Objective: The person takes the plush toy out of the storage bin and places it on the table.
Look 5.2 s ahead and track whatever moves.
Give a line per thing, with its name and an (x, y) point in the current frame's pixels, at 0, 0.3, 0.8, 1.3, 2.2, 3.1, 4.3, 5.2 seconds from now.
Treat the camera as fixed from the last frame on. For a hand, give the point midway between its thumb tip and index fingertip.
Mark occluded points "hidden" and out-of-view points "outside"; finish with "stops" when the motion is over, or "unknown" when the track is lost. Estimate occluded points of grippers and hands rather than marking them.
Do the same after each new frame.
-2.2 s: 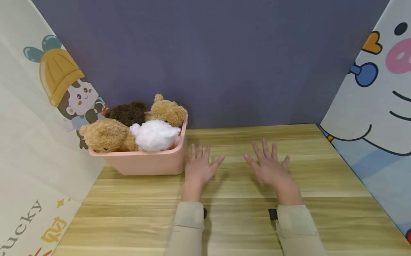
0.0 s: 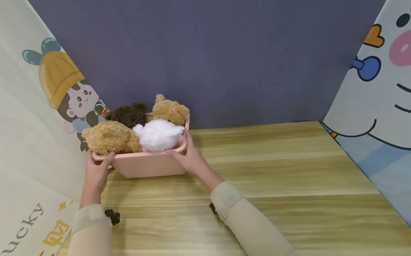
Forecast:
pink plastic storage bin: (144, 155) (149, 155) (161, 154) stops
white teddy bear: (159, 137) (159, 137) (159, 137) (159, 137) (159, 137) (171, 136) (174, 130) (210, 88)
left hand: (105, 147) (112, 146) (120, 146) stops
right hand: (178, 137) (185, 137) (196, 137) (197, 138) (195, 134) (172, 133) (177, 110) (232, 60)

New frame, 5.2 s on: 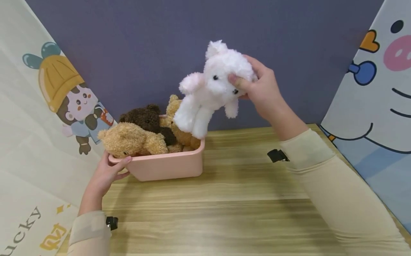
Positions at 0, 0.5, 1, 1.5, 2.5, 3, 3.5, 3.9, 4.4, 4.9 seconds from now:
white teddy bear: (212, 91) (233, 97) (237, 115) (231, 126) (227, 130) stops
right hand: (233, 63) (246, 69) (245, 92) (236, 109) (230, 113) (227, 110) (231, 105) (231, 102) (221, 82) (185, 83)

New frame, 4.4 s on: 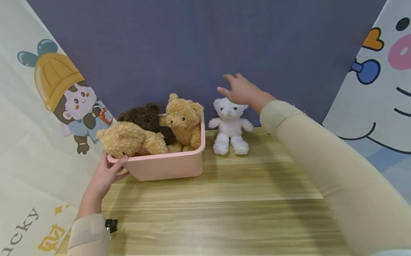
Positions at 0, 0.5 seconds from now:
right hand: (222, 81) (185, 82)

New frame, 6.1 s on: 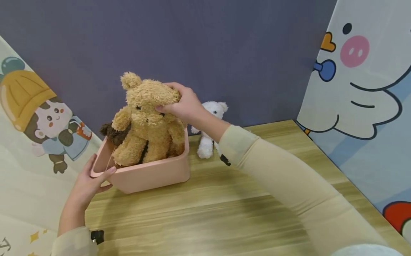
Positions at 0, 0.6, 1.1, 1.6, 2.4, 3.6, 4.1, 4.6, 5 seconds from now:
tan teddy bear: (152, 122) (158, 116) (175, 112) (200, 107) (261, 131) (256, 129) (252, 123) stops
right hand: (157, 94) (183, 88) (214, 91) (248, 88) (279, 105) (271, 110) (267, 104) (264, 103) (264, 101)

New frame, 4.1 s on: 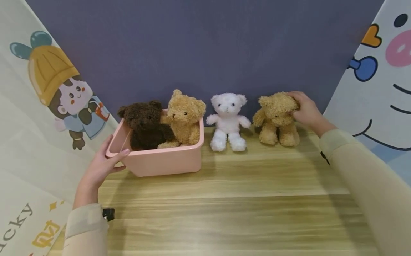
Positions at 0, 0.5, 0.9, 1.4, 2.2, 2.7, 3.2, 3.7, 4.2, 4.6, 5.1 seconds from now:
right hand: (292, 101) (290, 99) (289, 97) (287, 93) (283, 91) (273, 80) (246, 75) (214, 82) (188, 94) (177, 102) (178, 108)

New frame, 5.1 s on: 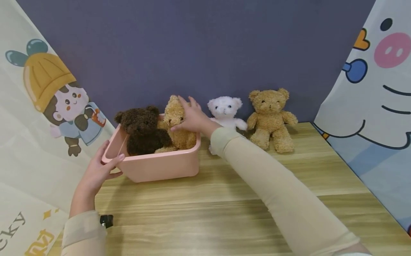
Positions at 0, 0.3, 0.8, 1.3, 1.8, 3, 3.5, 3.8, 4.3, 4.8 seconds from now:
tan teddy bear: (179, 127) (179, 127) (179, 128) (179, 127) (178, 126) (182, 114) (190, 105) (216, 91) (237, 119) (234, 143)
right hand: (175, 112) (179, 112) (180, 114) (180, 113) (176, 111) (187, 88) (203, 69) (236, 47) (245, 78) (240, 109)

